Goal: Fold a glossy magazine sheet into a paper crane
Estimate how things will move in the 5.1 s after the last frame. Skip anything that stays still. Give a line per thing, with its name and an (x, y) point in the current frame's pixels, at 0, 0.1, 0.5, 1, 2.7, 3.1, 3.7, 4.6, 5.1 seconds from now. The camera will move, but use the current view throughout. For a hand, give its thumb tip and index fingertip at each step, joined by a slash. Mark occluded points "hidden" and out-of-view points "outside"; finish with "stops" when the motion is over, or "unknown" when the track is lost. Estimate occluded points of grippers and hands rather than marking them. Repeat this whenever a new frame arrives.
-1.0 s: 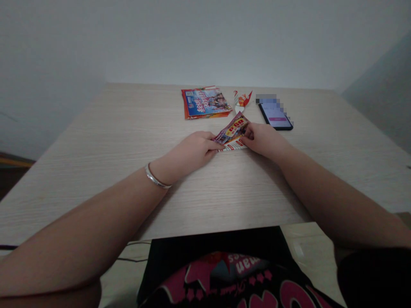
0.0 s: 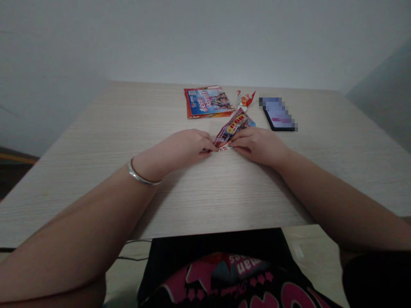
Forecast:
left hand: (210, 153)/(215, 156) (209, 152)/(213, 155) (208, 148)/(208, 152) (206, 150)/(204, 153) (216, 165)/(216, 155) unknown
right hand: (234, 148)/(228, 150) (234, 147)/(229, 150) (236, 146)/(231, 149) (237, 147)/(233, 150) (237, 145)/(234, 149) (236, 145)/(233, 150) (232, 140)/(229, 135) (231, 140)/(234, 140) (232, 141)/(233, 141)

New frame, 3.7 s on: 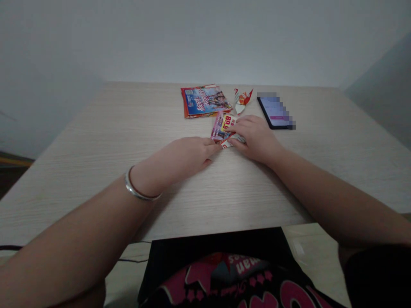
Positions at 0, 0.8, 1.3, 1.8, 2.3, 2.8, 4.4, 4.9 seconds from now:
left hand: (212, 157)/(221, 151) (217, 160)/(222, 151) (215, 160)/(219, 152) (201, 146)/(198, 150) (232, 173)/(226, 150) (233, 167)/(228, 149) (234, 170)/(233, 143) (226, 168)/(227, 145)
right hand: (229, 140)/(226, 134) (229, 140)/(231, 140) (229, 141)/(231, 141) (227, 141)/(231, 141) (230, 135)/(230, 134) (245, 130)/(247, 136) (233, 139)/(244, 135) (239, 139)/(252, 136)

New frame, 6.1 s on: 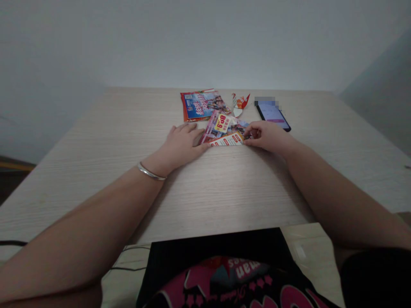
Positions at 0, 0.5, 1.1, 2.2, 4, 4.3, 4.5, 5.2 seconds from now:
left hand: (209, 143)/(203, 133) (210, 146)/(211, 127) (210, 146)/(215, 136) (212, 154)/(219, 148) (207, 150)/(203, 154) (208, 150)/(207, 150) (212, 149)/(208, 145) (219, 139)/(218, 139)
right hand: (243, 143)/(242, 139) (242, 143)/(230, 141) (243, 141)/(236, 140) (229, 148)/(219, 147) (261, 137)/(252, 143) (260, 133)/(257, 138) (241, 137)/(242, 129) (231, 136)/(226, 135)

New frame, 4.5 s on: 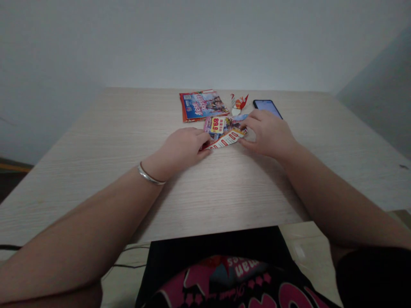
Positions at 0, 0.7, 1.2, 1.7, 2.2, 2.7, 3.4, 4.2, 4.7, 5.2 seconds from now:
partly folded glossy magazine sheet: (225, 133) (224, 135) (225, 142) (224, 139) (224, 135) (225, 135) (213, 143) (220, 140) (218, 143) (213, 138)
left hand: (210, 149)/(206, 146) (217, 140)/(216, 140) (217, 142)/(215, 148) (212, 140)/(214, 140) (207, 147)/(207, 147) (205, 147)/(201, 149) (199, 144)/(205, 137) (213, 155)/(213, 155) (216, 155)/(214, 152) (211, 147)/(213, 150)
right hand: (239, 138)/(240, 130) (228, 137)/(224, 136) (233, 140)/(232, 141) (226, 137)/(223, 134) (230, 138)/(225, 139) (238, 136)/(234, 136) (233, 144)/(230, 149) (231, 142)/(224, 137) (229, 147)/(217, 141) (226, 162)/(220, 151)

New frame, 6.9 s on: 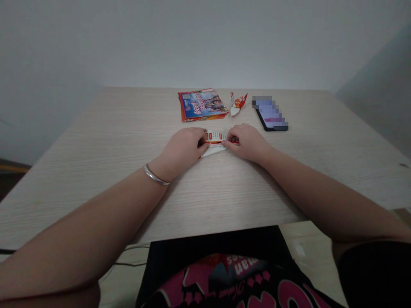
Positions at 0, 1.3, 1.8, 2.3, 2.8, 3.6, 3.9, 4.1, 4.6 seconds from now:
partly folded glossy magazine sheet: (213, 141) (208, 138) (207, 137) (207, 134) (208, 134) (204, 136) (201, 136) stops
left hand: (207, 142)/(203, 145) (213, 156)/(220, 151) (215, 157)/(221, 150) (218, 157)/(221, 149) (220, 161)/(221, 147) (222, 162)/(224, 142) (221, 161)/(219, 145) (221, 162)/(220, 142) (221, 161)/(224, 142)
right hand: (222, 142)/(227, 144) (224, 138)/(228, 142) (224, 138)/(228, 142) (228, 142)/(224, 142) (231, 144)/(226, 145) (232, 140)/(228, 141) stops

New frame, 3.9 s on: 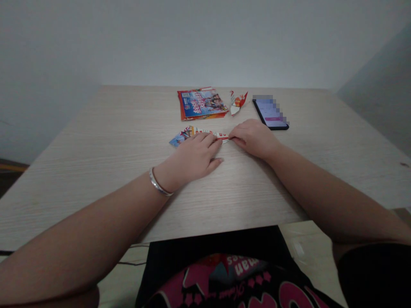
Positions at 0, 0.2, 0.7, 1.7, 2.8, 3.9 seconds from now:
left hand: (223, 161)/(220, 145) (223, 162)/(221, 142) (223, 161)/(226, 142) (223, 160)/(226, 142) (226, 162)/(225, 143) (207, 146)/(195, 150)
right hand: (232, 138)/(229, 140) (232, 138)/(227, 140) (235, 138)/(229, 138) (246, 135)/(241, 137) (232, 140)/(232, 142) (239, 140)/(239, 144)

